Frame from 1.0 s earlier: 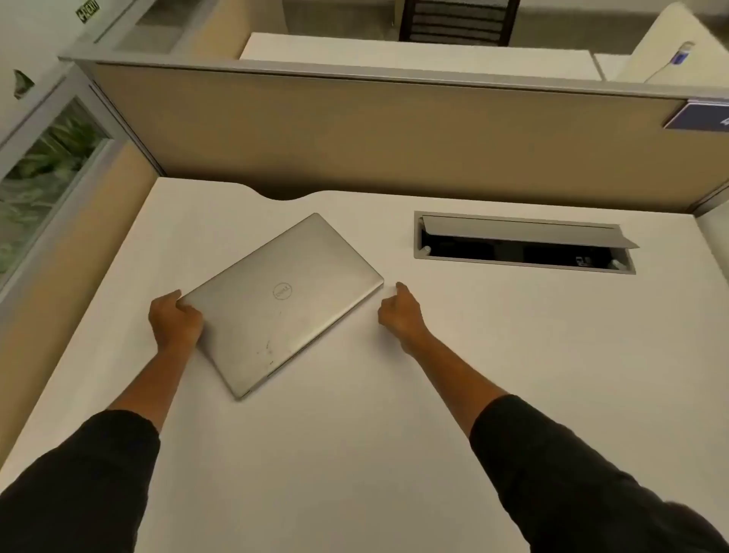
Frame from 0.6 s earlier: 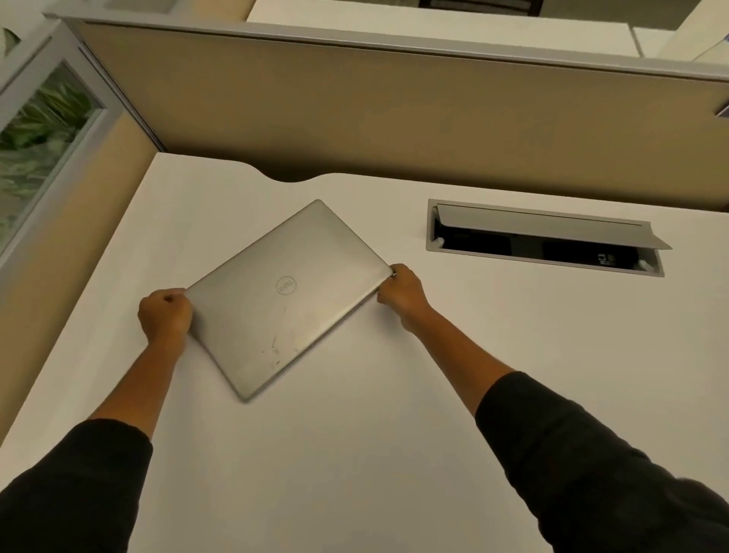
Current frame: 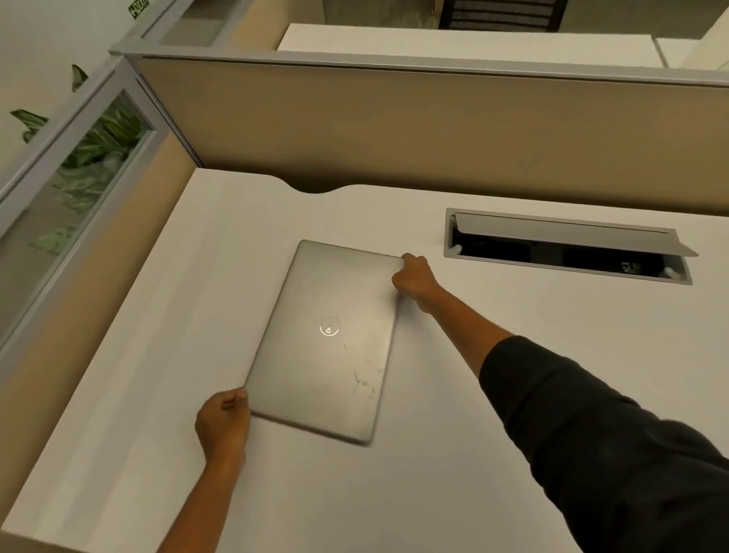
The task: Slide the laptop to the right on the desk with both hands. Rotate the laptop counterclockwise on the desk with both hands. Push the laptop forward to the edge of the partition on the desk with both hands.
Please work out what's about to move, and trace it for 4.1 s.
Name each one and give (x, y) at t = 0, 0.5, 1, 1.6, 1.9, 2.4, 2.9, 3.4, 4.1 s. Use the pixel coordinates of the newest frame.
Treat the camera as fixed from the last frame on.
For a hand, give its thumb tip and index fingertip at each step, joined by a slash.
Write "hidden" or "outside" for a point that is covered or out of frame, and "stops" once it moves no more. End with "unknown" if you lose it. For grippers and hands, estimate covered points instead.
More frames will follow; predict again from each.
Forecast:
silver Dell laptop: (329, 330) (340, 336) (342, 338) (384, 359) (405, 360) (405, 359) (408, 360) (431, 358) (444, 359)
left hand: (243, 395)/(247, 396) (269, 374)/(273, 375) (281, 347)/(288, 351) (335, 405)/(337, 417) (378, 423)/(373, 432) (338, 335)/(296, 327) (352, 311)/(327, 304) (360, 326)/(338, 335) (366, 340)/(344, 332)
right hand: (405, 277)/(402, 266) (404, 305)/(406, 306) (410, 365)/(408, 367) (447, 344)/(444, 347) (463, 332)/(458, 335) (491, 372)/(504, 362) (498, 383)/(509, 400) (527, 350)/(534, 361) (530, 370)/(534, 384)

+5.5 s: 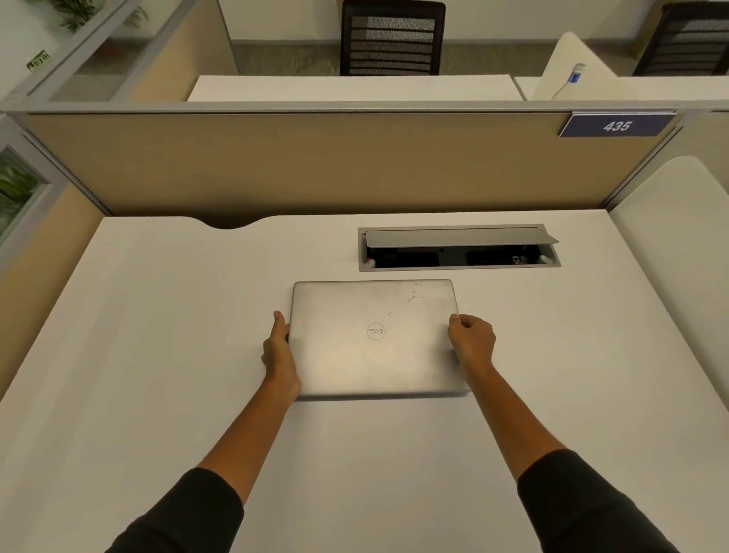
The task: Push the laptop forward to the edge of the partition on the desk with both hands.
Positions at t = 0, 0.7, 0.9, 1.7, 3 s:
left hand: (280, 311)/(307, 326) (279, 313)/(308, 328) (279, 313)/(302, 327) (286, 319)/(310, 333) (309, 361)/(281, 335)
right hand: (458, 321)/(456, 340) (452, 320)/(461, 316) (453, 321)/(460, 319) (444, 328)/(464, 321) (435, 347)/(466, 322)

